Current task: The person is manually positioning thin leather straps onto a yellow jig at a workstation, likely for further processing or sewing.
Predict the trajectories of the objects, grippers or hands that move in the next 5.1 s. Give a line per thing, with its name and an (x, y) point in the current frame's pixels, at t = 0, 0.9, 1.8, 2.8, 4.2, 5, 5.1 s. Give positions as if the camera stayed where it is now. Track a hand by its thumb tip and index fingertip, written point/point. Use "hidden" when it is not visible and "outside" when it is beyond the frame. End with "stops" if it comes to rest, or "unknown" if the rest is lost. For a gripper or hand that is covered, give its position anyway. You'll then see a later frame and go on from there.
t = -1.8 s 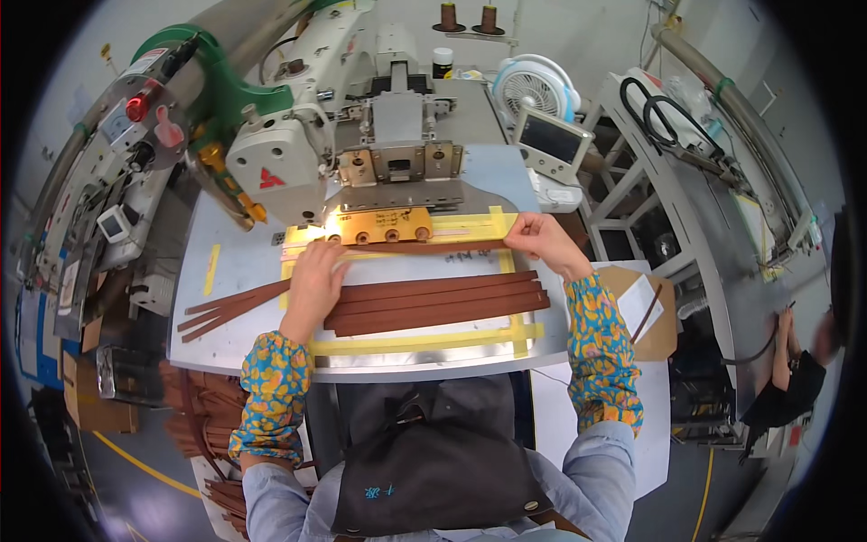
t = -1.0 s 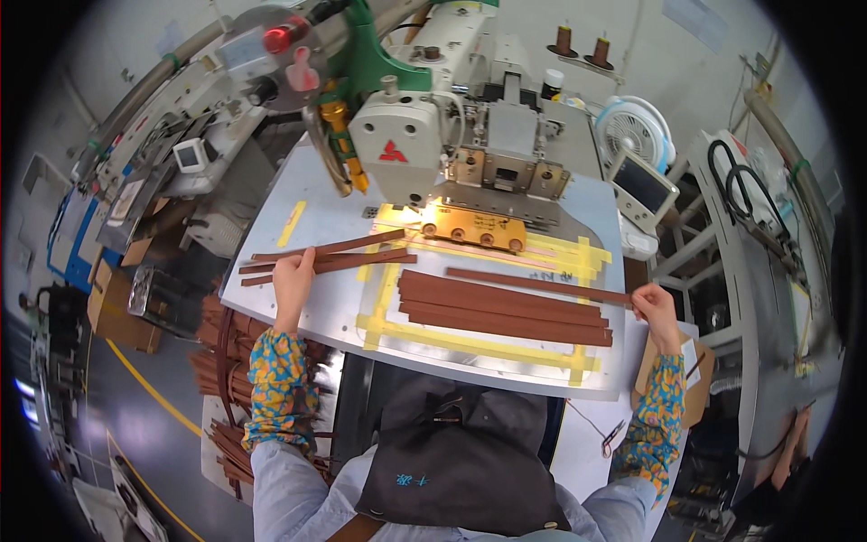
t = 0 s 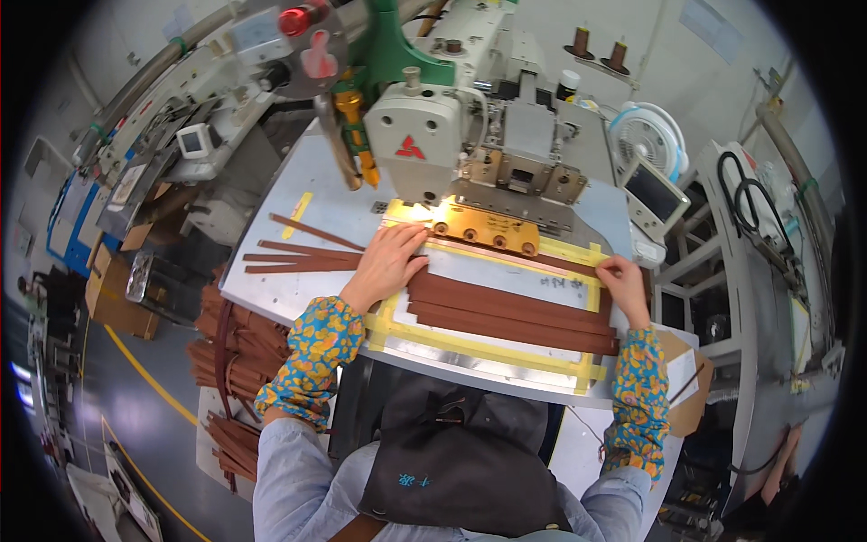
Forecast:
thin brown leather strap: (508, 257) (479, 252) (501, 241) (501, 241) (530, 259) (525, 239) (523, 242)
left hand: (422, 260)/(424, 234) (424, 262)/(425, 235) (374, 257)/(381, 246) (332, 237)/(340, 228) (414, 233)/(426, 220) (407, 228)/(407, 227) (407, 229)/(407, 229)
right hand: (597, 270)/(599, 269) (573, 276)/(567, 269) (527, 333)/(522, 301) (475, 309)/(470, 283) (544, 335)/(540, 317) (536, 318)/(536, 297) (537, 318)/(537, 297)

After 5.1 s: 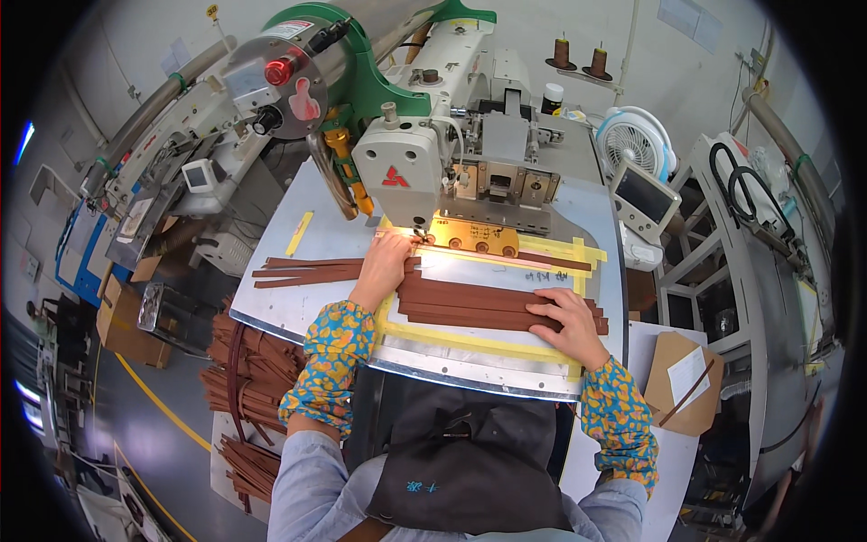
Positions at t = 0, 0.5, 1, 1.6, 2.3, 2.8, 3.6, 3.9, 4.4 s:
thin brown leather strap: (501, 255) (500, 256) (480, 255) (477, 273) (492, 258) (495, 255) (527, 273) (495, 296) (341, 274)
left hand: (406, 253)/(405, 252) (405, 254)/(407, 254) (409, 255)/(419, 238) (421, 253)/(426, 245) (411, 251)/(410, 248) (409, 253)/(406, 254) (429, 279)/(426, 271) (429, 287)/(434, 278) (312, 269)/(310, 291)
right hand: (535, 329)/(533, 309) (535, 330)/(533, 310) (536, 328)/(534, 307) (555, 325)/(548, 305) (563, 302)/(561, 287) (588, 268)/(592, 262) (585, 291)/(590, 291) (600, 318)/(601, 310) (611, 323)/(617, 323)

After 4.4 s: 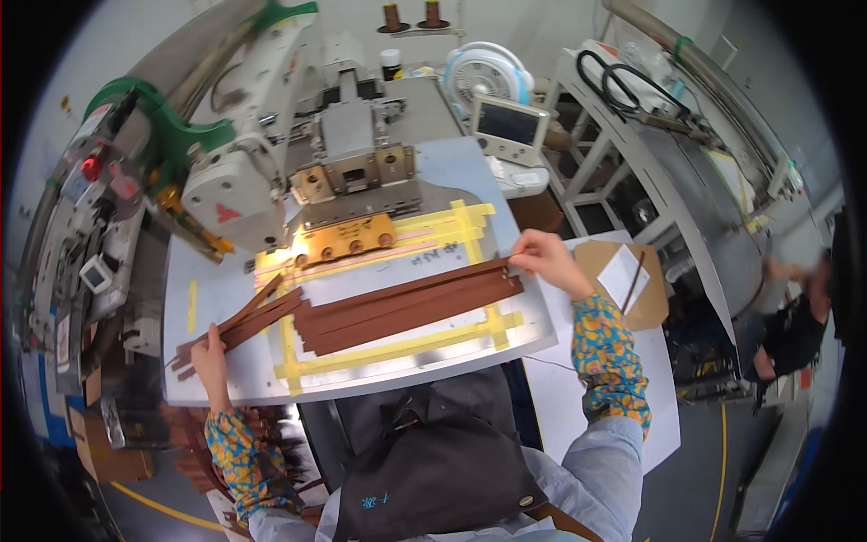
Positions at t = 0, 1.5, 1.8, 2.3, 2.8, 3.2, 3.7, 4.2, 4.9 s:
thin brown leather strap: (409, 286) (277, 310) (365, 269) (352, 264) (346, 260) (340, 269) (309, 256) stops
left hand: (211, 324)/(220, 346) (380, 299)/(391, 303) (289, 282)/(283, 280) (307, 290)/(299, 271) (304, 296)/(292, 271) (300, 296)/(292, 277) (268, 311)/(268, 295) (234, 309)/(235, 295) (232, 309)/(232, 297)
right hand: (510, 260)/(517, 258) (442, 307)/(438, 298) (523, 237)/(521, 236) (495, 217)/(493, 217) (465, 232)/(457, 223) (457, 243)/(443, 238) (425, 316)/(406, 290) (372, 312)/(358, 289) unknown

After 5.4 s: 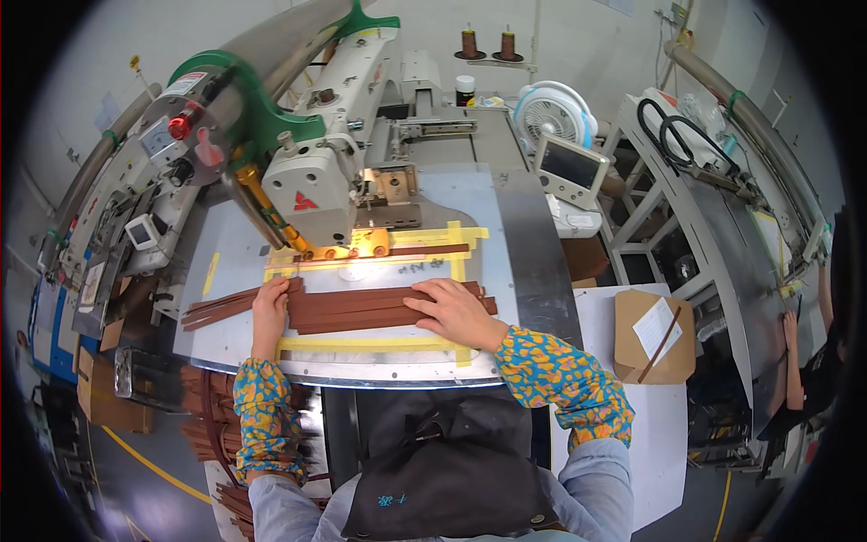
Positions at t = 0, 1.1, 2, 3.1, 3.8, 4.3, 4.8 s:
thin brown leather strap: (383, 252) (426, 263) (420, 256) (424, 255) (427, 254) stops
left hand: (282, 296)/(285, 283) (343, 267)/(342, 268) (335, 264)/(331, 264) (333, 266)/(330, 266) (334, 265)/(331, 265) (334, 267)/(331, 266) (328, 283)/(321, 278)
right hand: (420, 326)/(409, 302) (494, 330)/(487, 310) (484, 319)/(478, 297) (485, 320)/(478, 297) (485, 319)/(478, 298) (502, 276)/(501, 262) (518, 251)/(522, 246)

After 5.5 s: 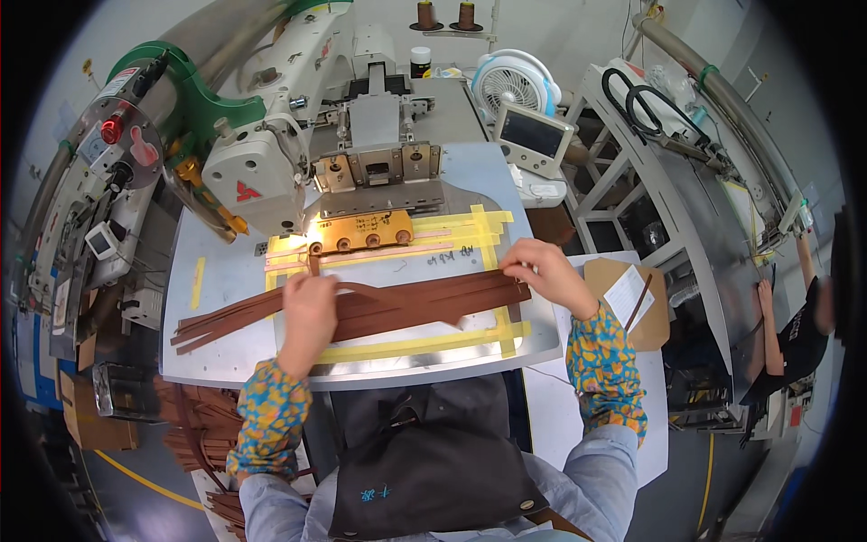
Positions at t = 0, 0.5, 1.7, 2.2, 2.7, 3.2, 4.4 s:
thin brown leather strap: (363, 289) (230, 299) (229, 303) (229, 303) (229, 303) (229, 303) hidden
thin brown leather strap: (427, 283) (409, 284) (420, 248) (399, 250) (405, 251) (402, 247) (388, 248)
left hand: (327, 291)/(332, 283) (220, 300)/(225, 316) (314, 281)/(308, 277) (308, 281)/(303, 277) (311, 280)/(307, 275) (318, 279)/(311, 256) (306, 284)/(300, 267)
right hand: (507, 279)/(504, 274) (521, 276)/(512, 268) (542, 238)/(538, 239) (519, 237)/(510, 234) (517, 233)/(515, 227) (504, 229)/(502, 225) (482, 236)/(471, 232)

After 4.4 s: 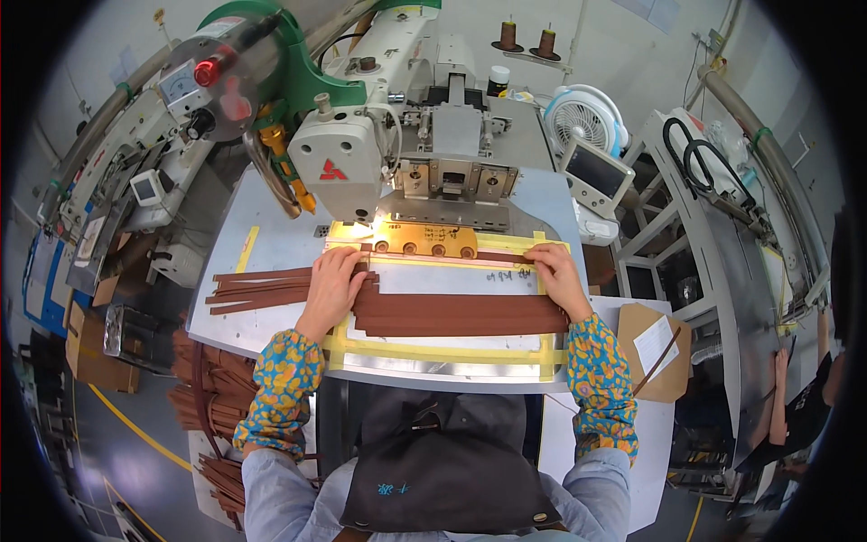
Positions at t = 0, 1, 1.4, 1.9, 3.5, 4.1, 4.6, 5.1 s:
thin brown leather strap: (447, 255) (401, 233) (401, 233) (401, 233) (453, 241) stops
left hand: (361, 274)/(359, 256) (284, 257)/(287, 249) (282, 257)/(286, 249) (283, 258)/(287, 251) (354, 243)/(356, 242) stops
right hand: (539, 262)/(529, 256) (550, 260)/(540, 255) (549, 259)/(539, 256) (549, 259)/(540, 255) (473, 314)/(467, 289) unknown

